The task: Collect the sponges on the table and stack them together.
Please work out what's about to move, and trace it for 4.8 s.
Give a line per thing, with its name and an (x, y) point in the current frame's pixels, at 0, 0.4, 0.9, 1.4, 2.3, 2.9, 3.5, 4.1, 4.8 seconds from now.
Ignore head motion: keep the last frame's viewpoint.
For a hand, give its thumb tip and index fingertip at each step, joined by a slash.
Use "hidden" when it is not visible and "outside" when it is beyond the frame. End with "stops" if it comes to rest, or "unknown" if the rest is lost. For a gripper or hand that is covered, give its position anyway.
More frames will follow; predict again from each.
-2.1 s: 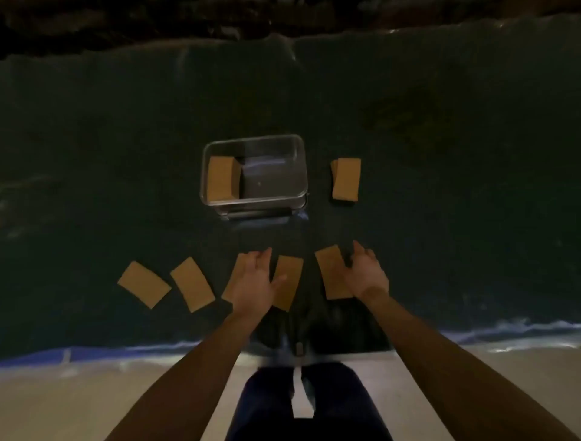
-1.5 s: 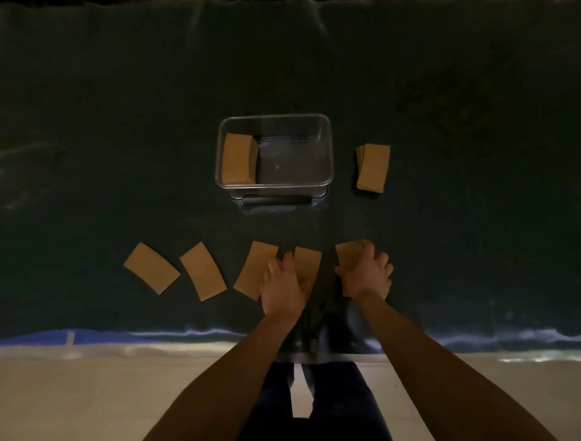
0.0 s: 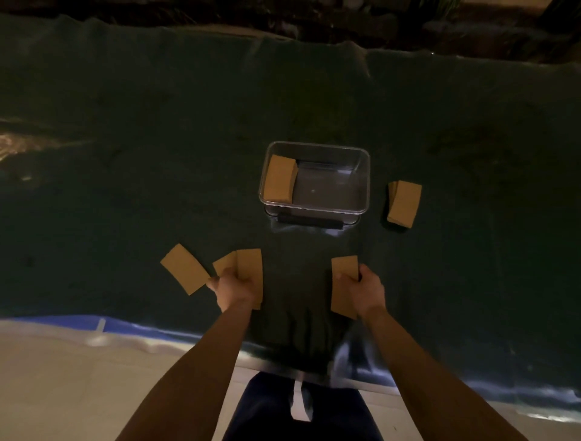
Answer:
tan sponge: (226, 267) (235, 259) (345, 264) hidden hidden hidden hidden hidden hidden
tan sponge: (250, 276) (249, 276) (330, 275) hidden hidden hidden hidden hidden hidden
tan sponge: (345, 286) (355, 288) (357, 297) (368, 285) (252, 256) (207, 243) (212, 229) (234, 239) (238, 247)
left hand: (242, 283)/(234, 273) (241, 281)/(232, 270) (333, 281)/(319, 260) (372, 272)/(366, 258) (255, 291)/(269, 204) (213, 272)/(230, 191) (201, 270)/(205, 190) (187, 276)/(180, 240) (185, 246)/(193, 238)
right hand: (344, 273)/(347, 270) (352, 273)/(357, 271) (350, 275)/(342, 269) (362, 260)/(343, 264) (237, 239)/(236, 226) (196, 226)/(198, 212) (211, 198)/(209, 203) (240, 205)/(242, 213) (236, 212)/(244, 220)

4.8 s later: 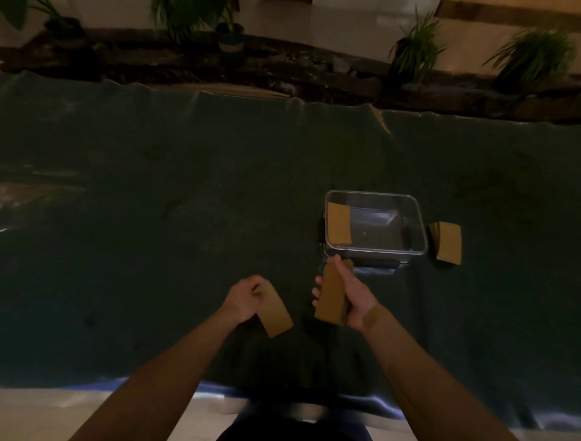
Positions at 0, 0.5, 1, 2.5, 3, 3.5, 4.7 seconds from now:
tan sponge: (271, 309) (321, 294) hidden hidden hidden hidden hidden
tan sponge: (333, 292) (325, 298) (334, 299) (530, 288) (577, 291) (553, 255) (470, 237)
left hand: (264, 293)/(270, 284) (320, 259)/(321, 256) (344, 284)/(339, 250) (537, 321)/(580, 248) outside (550, 282)/outside (463, 228)/(455, 227)
right hand: (331, 258)/(326, 265) (323, 255)/(306, 269) (332, 253)/(318, 263) (544, 235)/(492, 246) outside/(537, 242) (562, 243)/(549, 244) (481, 234)/(477, 235)

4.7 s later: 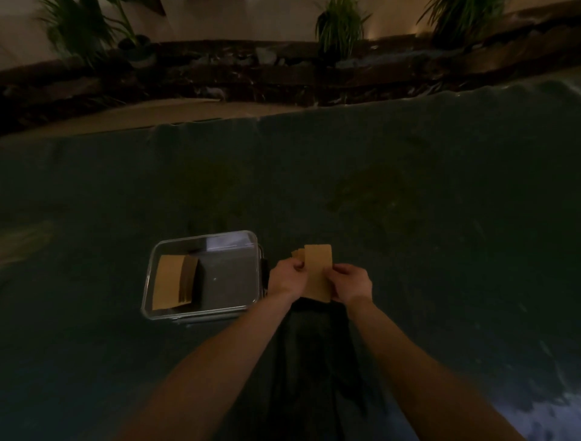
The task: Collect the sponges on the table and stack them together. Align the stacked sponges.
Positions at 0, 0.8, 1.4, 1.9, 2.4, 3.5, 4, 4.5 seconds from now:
stack of tan sponges: (300, 256) (311, 271) (312, 275) (307, 296) (255, 336) (183, 370) (176, 373) (177, 376)
left hand: (303, 265)/(303, 261) (306, 267)/(290, 256) (322, 264)/(303, 266) (304, 294)/(302, 294) (250, 340)/(262, 332) (169, 356)/(171, 342) (149, 362)/(149, 342) (152, 364)/(155, 344)
right hand: (327, 267)/(331, 264) (319, 271)/(329, 267) (317, 279)/(313, 278) (308, 296)/(310, 294) (247, 355)/(269, 318) (183, 387)/(191, 351) (183, 390)/(191, 356) (185, 392)/(193, 358)

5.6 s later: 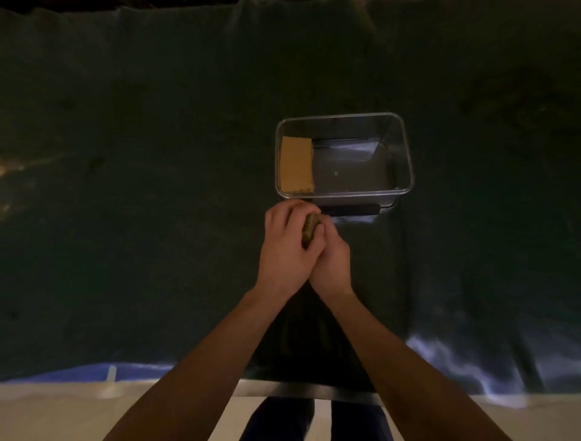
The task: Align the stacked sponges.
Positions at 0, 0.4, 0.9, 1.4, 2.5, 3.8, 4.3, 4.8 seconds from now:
stack of tan sponges: (310, 228) (324, 245) (319, 246) (316, 249) (302, 246) (275, 262) (277, 264) (279, 262)
left hand: (321, 230)/(316, 212) (324, 245)/(322, 232) (320, 262)/(310, 215) (324, 277)/(319, 222) (313, 240)/(285, 192) (259, 252)/(258, 252) (242, 251)/(246, 242) (265, 263)/(256, 240)
right hand: (299, 239)/(303, 222) (306, 251)/(312, 238) (302, 256)/(312, 241) (296, 262)/(309, 242) (294, 258)/(307, 246) (281, 271)/(282, 246) (283, 275)/(291, 248) (286, 273)/(294, 245)

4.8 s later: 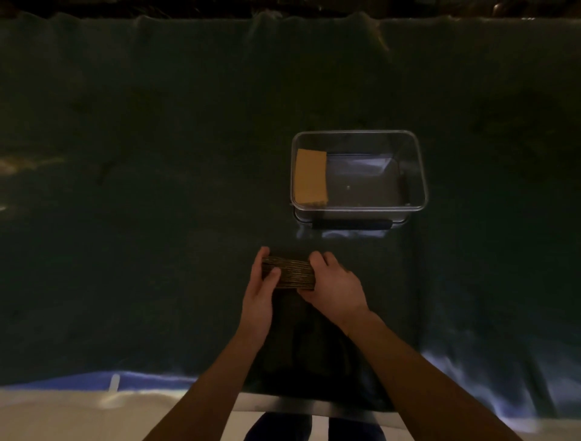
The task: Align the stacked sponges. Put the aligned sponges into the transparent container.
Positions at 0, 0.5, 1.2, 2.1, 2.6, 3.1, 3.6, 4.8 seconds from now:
stack of tan sponges: (291, 274) (295, 275) (295, 273) (305, 271) (319, 240) (392, 266) (466, 204) (400, 158)
left hand: (278, 275)/(269, 250) (280, 290)/(277, 265) (281, 291)/(279, 260) (289, 287)/(286, 261) (317, 226)/(315, 233) (426, 230)/(403, 213) (484, 177)/(468, 182) (400, 139)/(385, 146)
right hand: (298, 285)/(306, 257) (309, 292)/(312, 265) (311, 287)/(313, 256) (316, 295)/(317, 264) (303, 272)/(316, 259) (407, 207)/(401, 205) (482, 174)/(458, 186) (423, 148)/(415, 152)

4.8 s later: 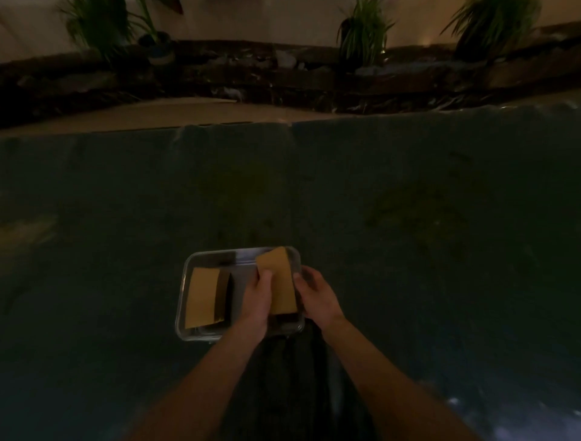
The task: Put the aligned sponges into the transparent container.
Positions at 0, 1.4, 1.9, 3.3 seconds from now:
stack of tan sponges: (277, 281) (288, 291) (287, 293) (281, 297)
left hand: (272, 266)/(264, 269) (278, 281)/(280, 289) (275, 268)/(275, 274) (238, 353)/(238, 318)
right hand: (293, 272)/(299, 267) (300, 282)/(300, 267) (302, 282)/(300, 268) (297, 319)/(297, 294)

